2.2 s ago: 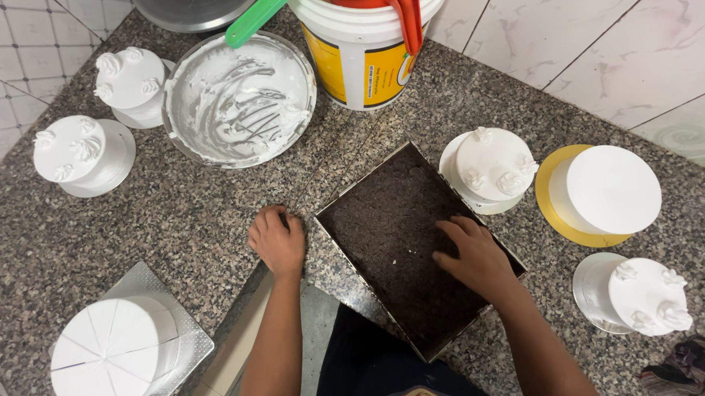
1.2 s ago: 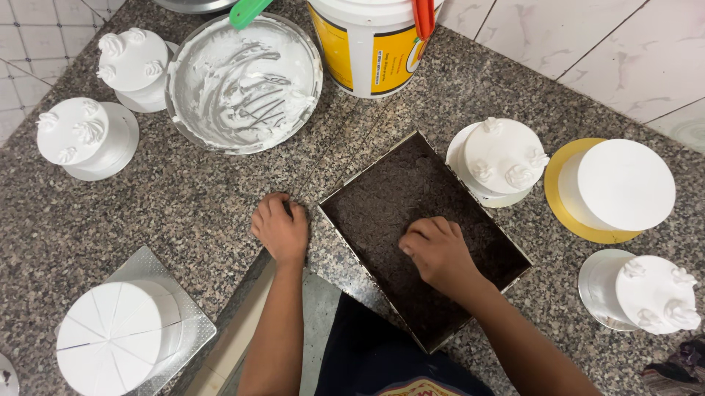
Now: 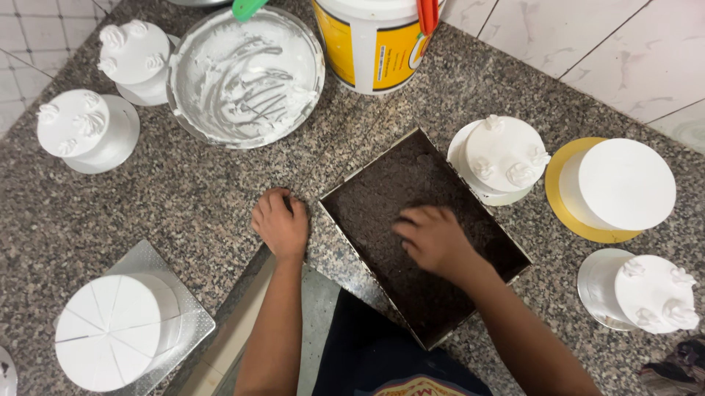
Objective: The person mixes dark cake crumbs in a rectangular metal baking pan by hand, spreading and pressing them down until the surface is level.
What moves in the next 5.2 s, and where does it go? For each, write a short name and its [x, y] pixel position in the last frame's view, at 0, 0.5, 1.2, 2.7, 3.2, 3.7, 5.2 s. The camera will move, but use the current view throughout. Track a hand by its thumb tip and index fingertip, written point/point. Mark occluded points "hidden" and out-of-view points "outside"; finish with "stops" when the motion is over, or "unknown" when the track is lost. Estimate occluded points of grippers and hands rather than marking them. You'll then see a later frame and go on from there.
right hand: [409, 242]/[399, 227] [438, 247]/[434, 238] [413, 232]/[412, 228] [441, 278]/[428, 248] [413, 260]/[393, 238] [453, 234]/[447, 208] [423, 256]/[414, 237]

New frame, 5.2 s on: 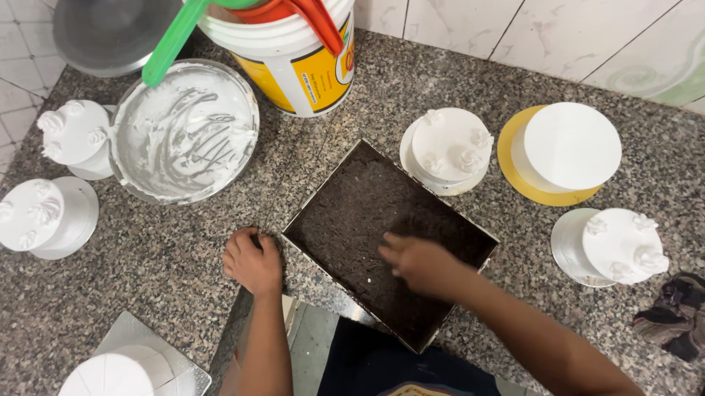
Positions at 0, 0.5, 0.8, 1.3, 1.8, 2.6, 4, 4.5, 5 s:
right hand: [397, 264]/[384, 248] [426, 262]/[415, 241] [428, 270]/[405, 255] [372, 302]/[357, 284] [406, 273]/[388, 255] [373, 270]/[348, 250] [365, 316]/[359, 316] [404, 302]/[397, 295] [418, 288]/[410, 286]

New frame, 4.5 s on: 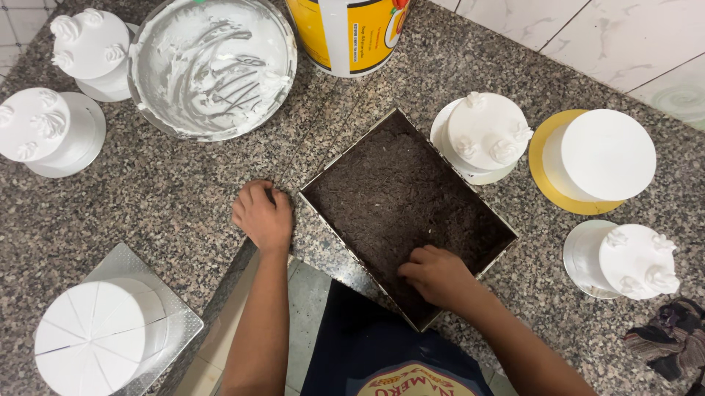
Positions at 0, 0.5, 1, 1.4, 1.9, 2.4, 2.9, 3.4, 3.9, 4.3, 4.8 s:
right hand: [409, 281]/[404, 273] [425, 271]/[417, 267] [436, 235]/[434, 226] [439, 233]/[441, 228] [377, 254]/[385, 251] [380, 211]/[376, 203] [380, 213]/[380, 207] [369, 253]/[361, 247] [343, 209]/[338, 205] [351, 210]/[352, 208] [371, 198]/[360, 194]

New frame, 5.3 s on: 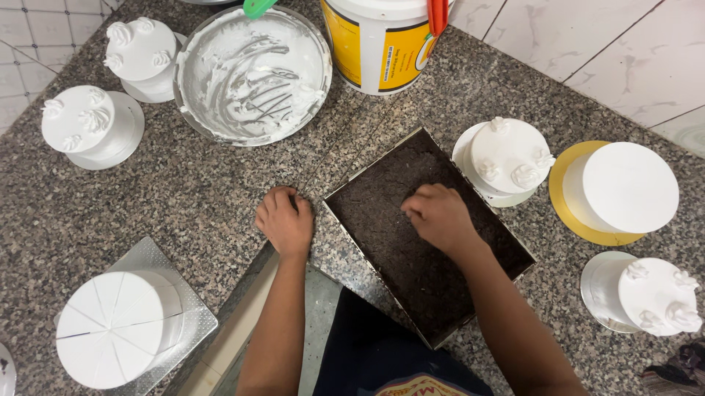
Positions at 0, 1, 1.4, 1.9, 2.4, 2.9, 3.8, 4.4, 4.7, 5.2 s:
right hand: [410, 211]/[406, 208] [412, 232]/[412, 226] [390, 246]/[374, 242] [410, 167]/[407, 162] [429, 174]/[429, 177] [432, 184]/[430, 178] [423, 203]/[422, 198] [428, 187]/[427, 186] [434, 187]/[431, 182] [424, 191]/[424, 179]

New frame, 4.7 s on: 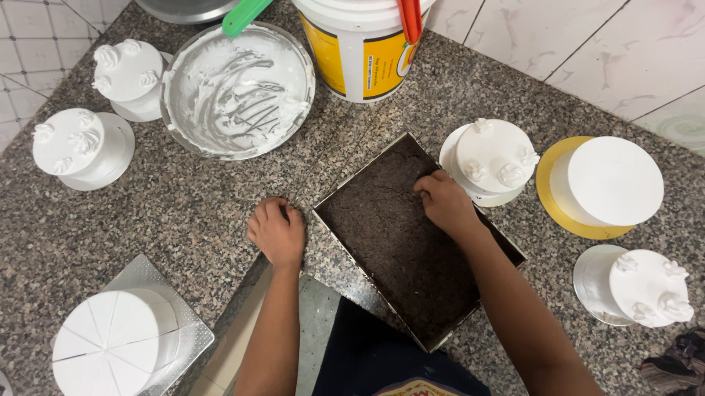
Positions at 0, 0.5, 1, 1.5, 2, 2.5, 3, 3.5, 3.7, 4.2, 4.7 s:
right hand: [422, 193]/[419, 188] [413, 197]/[413, 185] [364, 263]/[352, 238] [443, 310]/[452, 236] [412, 247]/[409, 208] [473, 269]/[464, 259] [492, 274]/[487, 263] [459, 272]/[454, 267] [447, 299]/[431, 276] [391, 257]/[378, 244] [448, 263]/[423, 250]

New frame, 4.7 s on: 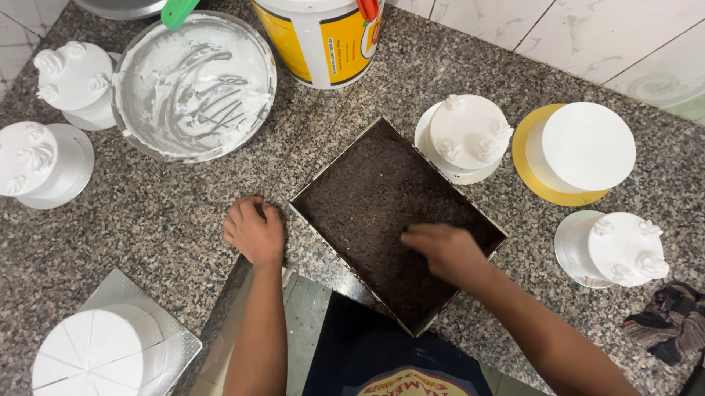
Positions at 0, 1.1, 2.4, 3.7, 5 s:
right hand: [430, 247]/[403, 236] [399, 257]/[402, 210] [425, 291]/[396, 279] [382, 278]/[342, 239] [393, 251]/[377, 253]

